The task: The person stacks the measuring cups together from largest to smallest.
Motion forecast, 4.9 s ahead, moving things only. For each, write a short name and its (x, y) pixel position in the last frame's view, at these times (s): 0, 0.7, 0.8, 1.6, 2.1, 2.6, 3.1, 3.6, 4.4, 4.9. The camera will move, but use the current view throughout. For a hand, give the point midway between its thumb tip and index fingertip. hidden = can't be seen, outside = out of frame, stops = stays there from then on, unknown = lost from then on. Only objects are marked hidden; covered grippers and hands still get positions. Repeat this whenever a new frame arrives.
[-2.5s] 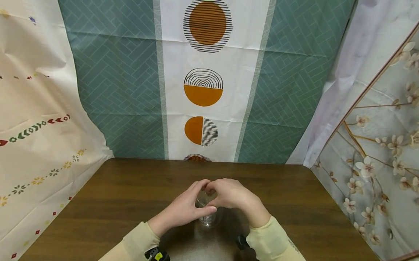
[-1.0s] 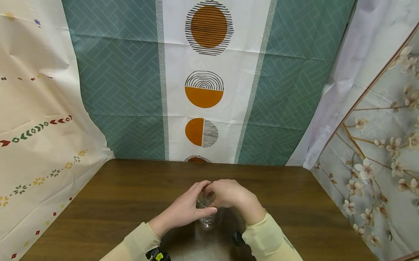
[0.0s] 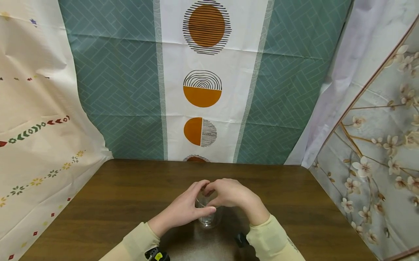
right hand: (204, 203) (208, 197) (208, 196) (213, 195) (219, 193) (229, 195) (238, 195) (243, 190) (250, 195) (252, 198)

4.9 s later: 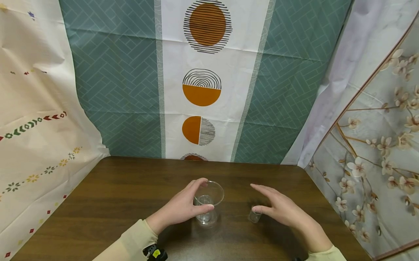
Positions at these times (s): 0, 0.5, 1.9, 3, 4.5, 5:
small clear measuring cup: (255, 213) (255, 213) (255, 213) (254, 213) (242, 200) (237, 195)
right hand: (250, 197) (251, 200) (252, 213) (252, 212) (240, 199) (235, 194)

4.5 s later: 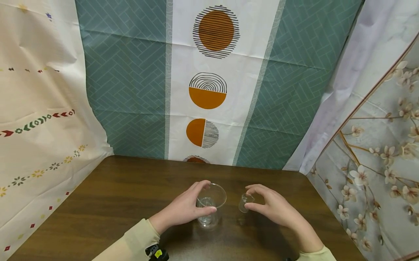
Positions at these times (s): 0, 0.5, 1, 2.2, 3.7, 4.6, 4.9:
small clear measuring cup: (245, 203) (241, 198) (236, 192) (231, 186) (218, 187) (215, 189) (214, 190)
right hand: (243, 202) (238, 197) (233, 190) (227, 184) (214, 185) (211, 186) (210, 187)

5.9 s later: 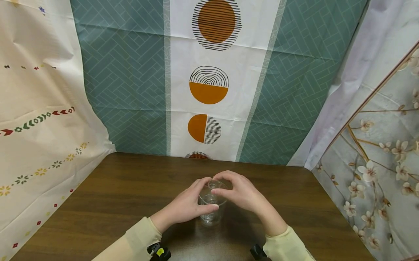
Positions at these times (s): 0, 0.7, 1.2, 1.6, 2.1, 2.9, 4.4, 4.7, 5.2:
small clear measuring cup: (213, 190) (212, 191) (212, 192) (212, 192) (211, 196) (210, 197) (208, 200) stops
right hand: (210, 186) (209, 189) (209, 189) (208, 191) (208, 194) (206, 195) (207, 200) stops

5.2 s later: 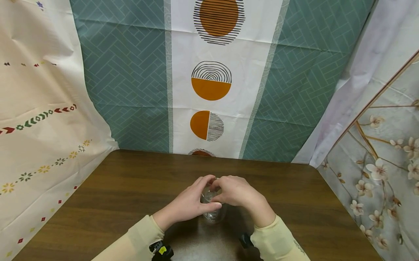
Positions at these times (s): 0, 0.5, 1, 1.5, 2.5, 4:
small clear measuring cup: (210, 199) (210, 199) (210, 200) (210, 200) (210, 200) (212, 212)

